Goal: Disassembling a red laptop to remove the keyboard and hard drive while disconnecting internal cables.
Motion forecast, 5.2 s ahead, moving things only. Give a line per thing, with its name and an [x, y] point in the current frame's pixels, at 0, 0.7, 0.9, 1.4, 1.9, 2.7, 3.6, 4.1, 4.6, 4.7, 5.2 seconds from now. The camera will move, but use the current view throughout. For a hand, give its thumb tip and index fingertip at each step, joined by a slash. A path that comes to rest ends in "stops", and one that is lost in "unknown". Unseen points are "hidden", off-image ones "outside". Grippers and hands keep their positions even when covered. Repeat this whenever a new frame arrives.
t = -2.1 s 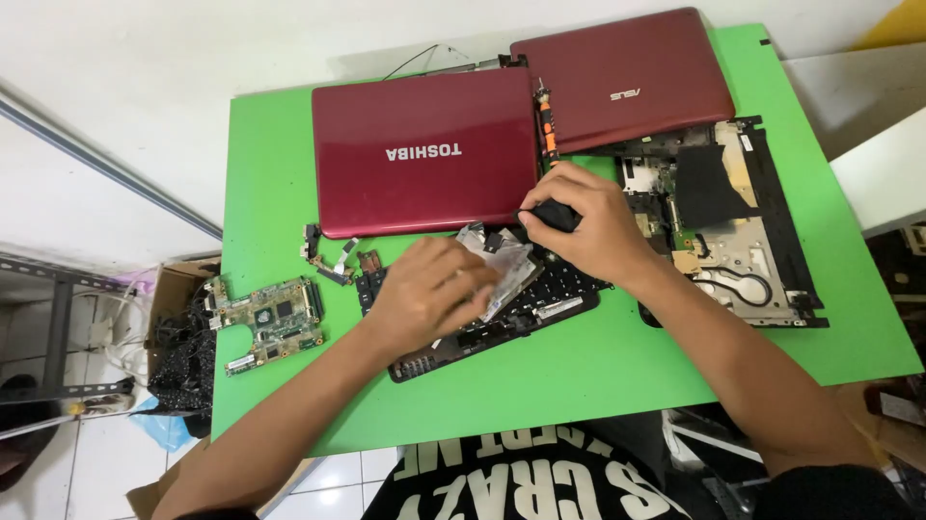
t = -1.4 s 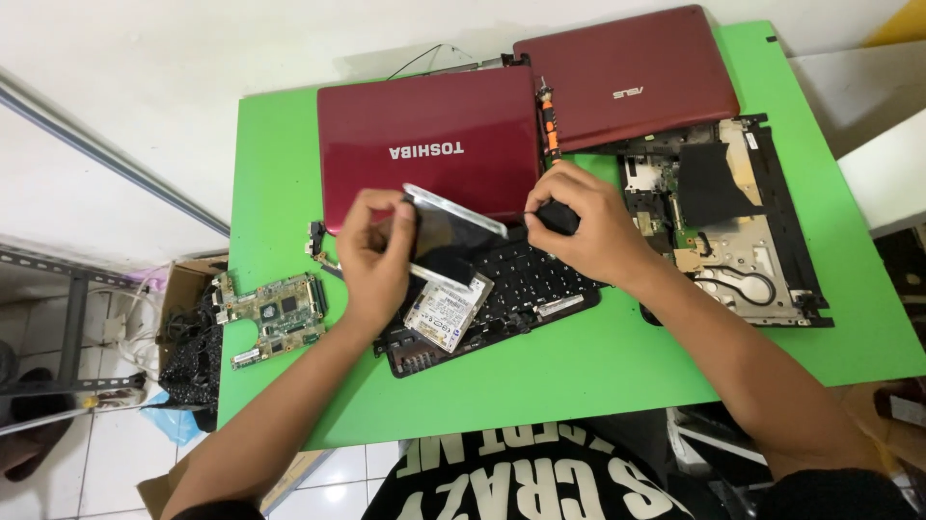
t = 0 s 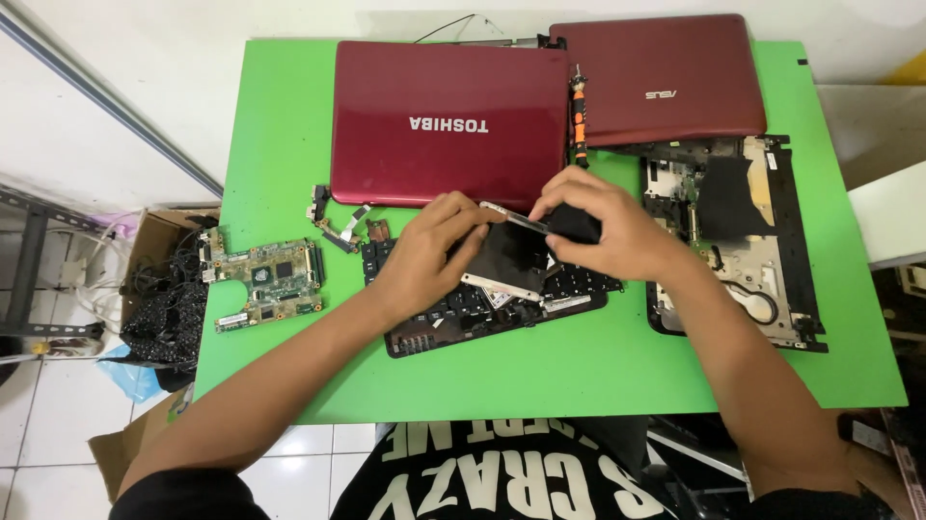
metal hard drive caddy with black foil: [511, 254] [485, 261] [491, 273] stops
small black cleaning pad: [572, 224] [553, 238] [550, 239] [550, 227] [546, 257] [554, 255] [547, 250] [550, 272] [551, 275] [547, 257] [547, 272]
left hand: [485, 228]/[504, 219] [487, 233]/[495, 212] [507, 273]/[503, 234] [508, 290]/[510, 245] [507, 289]/[510, 202] [510, 287]/[516, 206] [510, 290]/[513, 209] [510, 289]/[517, 216] stops
right hand: [548, 244]/[537, 219] [527, 264]/[517, 224] [526, 263]/[518, 233] [530, 246]/[519, 213] [532, 263]/[529, 255] [541, 263]/[538, 254] [532, 260]/[528, 248] [532, 285]/[531, 279] [536, 295]/[531, 283] [529, 268]/[530, 257] [527, 285]/[532, 274]

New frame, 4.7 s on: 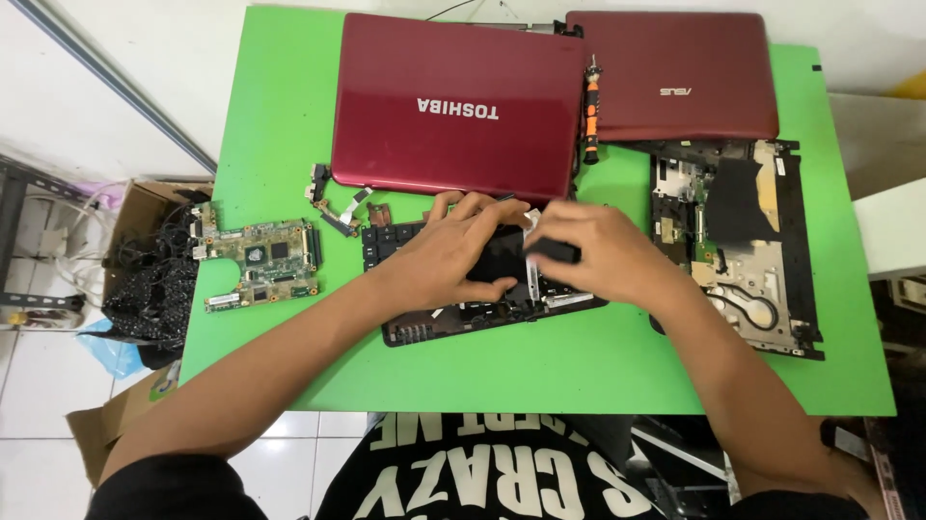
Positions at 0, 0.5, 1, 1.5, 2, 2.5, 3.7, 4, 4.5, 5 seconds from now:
small black cleaning pad: [554, 251] [553, 266] [557, 256] [570, 251] [575, 236] [570, 238] [563, 263] [569, 234] [566, 248] [557, 252]
left hand: [516, 282]/[524, 210] [514, 282]/[524, 211] [508, 266]/[519, 202] [516, 273]/[516, 259] [516, 279]/[521, 267] [518, 291]/[521, 263] [516, 290]/[529, 222] [517, 292]/[529, 217] [521, 308]/[529, 216] [518, 305]/[527, 215]
right hand: [535, 261]/[536, 250] [532, 279]/[538, 268] [541, 262]/[525, 247] [554, 262]/[549, 240] [553, 262]/[545, 228] [551, 245]/[544, 231] [545, 273]/[534, 267] [553, 247]/[547, 229] [550, 261]/[542, 246] [540, 263]/[534, 251]

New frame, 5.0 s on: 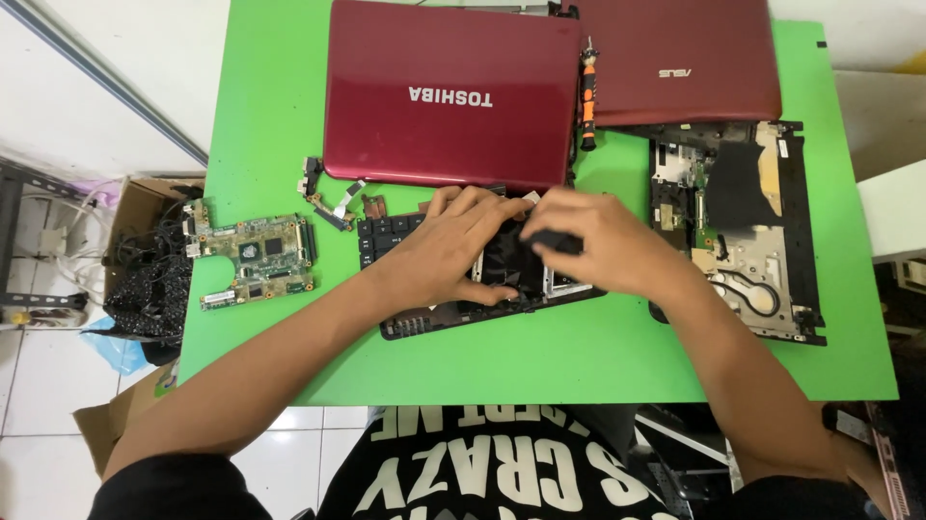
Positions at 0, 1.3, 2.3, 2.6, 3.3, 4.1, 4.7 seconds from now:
metal hard drive caddy with black foil: [514, 259] [539, 263] [546, 259] [544, 261] [544, 259] [546, 249] [543, 247]
small black cleaning pad: [556, 241] [554, 256] [543, 238] [543, 233] [541, 253] [553, 215] [550, 244]
left hand: [516, 296]/[524, 205] [508, 271]/[514, 223] [517, 293]/[524, 181] [517, 292]/[523, 183] [517, 293]/[524, 184] [515, 294]/[504, 245] [518, 287]/[501, 253]
right hand: [538, 253]/[531, 241] [540, 271]/[528, 262] [523, 244]/[517, 231] [525, 241]/[521, 228] [519, 262]/[516, 247] [530, 221]/[528, 204] [537, 254]/[531, 242]

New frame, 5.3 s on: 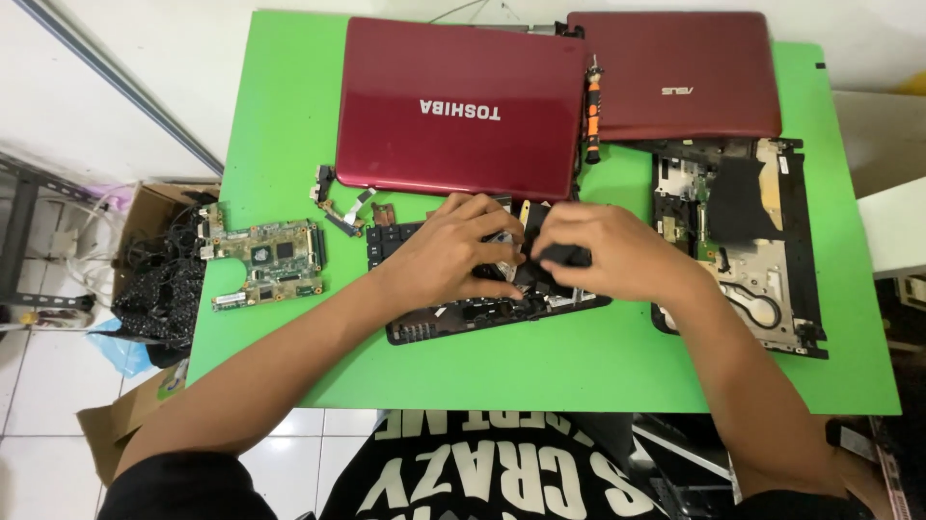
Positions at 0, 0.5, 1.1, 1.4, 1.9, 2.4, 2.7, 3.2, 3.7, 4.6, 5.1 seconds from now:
small black cleaning pad: [566, 256] [556, 270] [569, 266] [579, 257] [560, 247] [562, 207] [565, 249] [572, 250] [575, 246] [588, 225] [579, 247]
left hand: [520, 296]/[508, 265] [523, 299]/[513, 258] [521, 300]/[528, 225] [521, 298]/[513, 260] [518, 295]/[510, 265] [522, 295]/[514, 266] [522, 292]/[515, 265] [519, 294]/[516, 264] [518, 287]/[514, 256] [516, 294]/[513, 266] [515, 291]/[512, 264]
right hand: [548, 269]/[544, 257] [537, 282]/[534, 269] [550, 280]/[544, 272] [560, 270]/[555, 260] [541, 257]/[538, 245] [549, 210]/[545, 193] [550, 258]/[545, 249] [555, 264]/[554, 253] [558, 259]/[551, 248] [572, 235]/[571, 220] [566, 259]/[554, 255]

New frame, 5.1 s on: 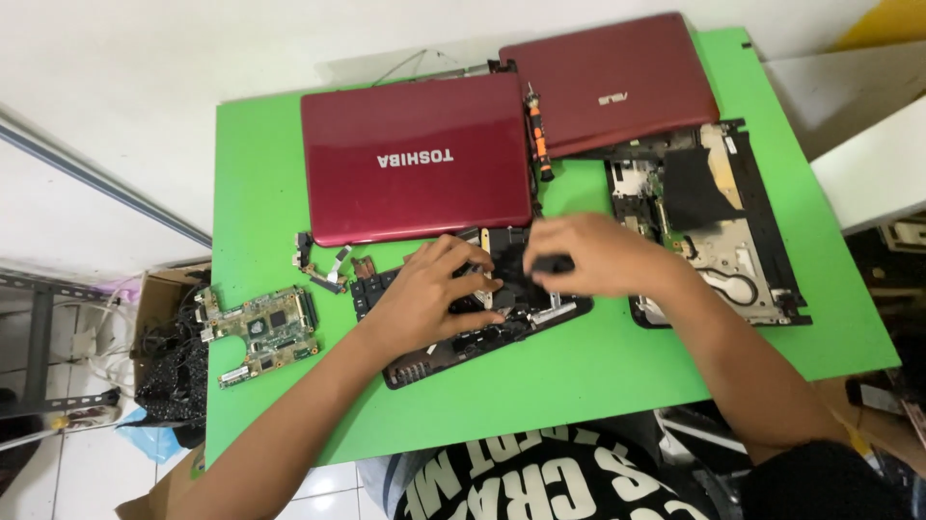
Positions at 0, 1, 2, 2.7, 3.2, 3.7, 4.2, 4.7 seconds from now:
metal hard drive caddy with black foil: [517, 270] [518, 271] [516, 271] [501, 268] [503, 269] [413, 275] [412, 300] [408, 321]
small black cleaning pad: [551, 264] [556, 252] [552, 269] [557, 227] [559, 243] [558, 260] [559, 261] [552, 257]
left hand: [497, 319]/[489, 294] [496, 319]/[491, 293] [496, 314]/[490, 292] [466, 272]/[483, 264] [470, 278]/[473, 279] [408, 241]/[427, 228] [455, 279]/[449, 258] [497, 331]/[488, 268]
right hand: [540, 278]/[530, 276] [546, 264]/[538, 258] [537, 277]/[530, 267] [539, 226]/[543, 216] [550, 247]/[538, 239] [550, 271]/[503, 235] [553, 275]/[503, 231] [541, 261]/[511, 238]

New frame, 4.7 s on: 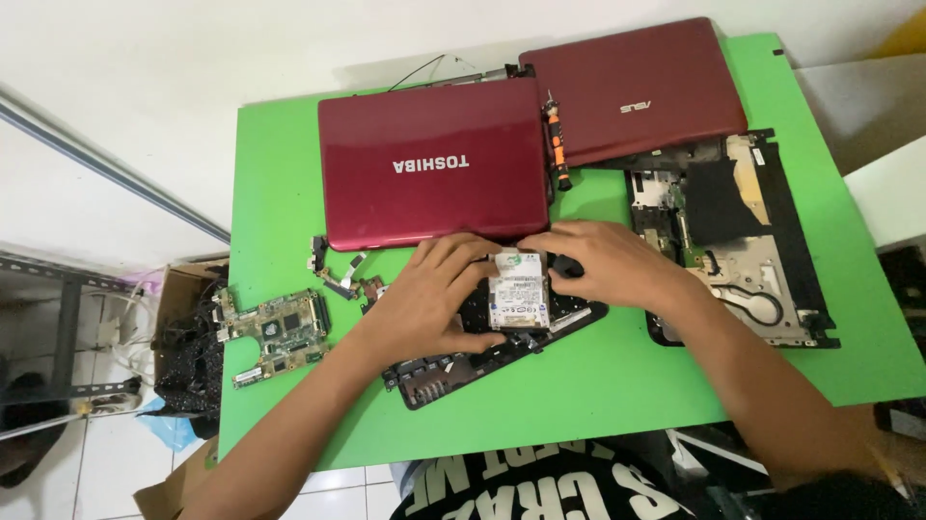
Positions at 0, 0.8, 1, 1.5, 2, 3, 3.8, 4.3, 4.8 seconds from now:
small black cleaning pad: [566, 266] [555, 278] [554, 310] [553, 316] [554, 325] [549, 260] [536, 259] [506, 266] [513, 300]
left hand: [506, 341]/[499, 277] [498, 347]/[501, 270] [501, 347]/[504, 269] [504, 345]/[500, 276] [506, 346]/[501, 277] [506, 345]/[501, 279] [503, 346]/[491, 286] [502, 346]/[476, 233] [502, 348]/[482, 237]
right hand: [554, 270]/[525, 245] [543, 292]/[534, 280] [541, 328]/[529, 321] [538, 330]/[528, 318] [539, 331]/[537, 324] [529, 265]/[533, 250] [519, 263]/[521, 248] [488, 266]/[490, 254] [493, 306]/[493, 296]

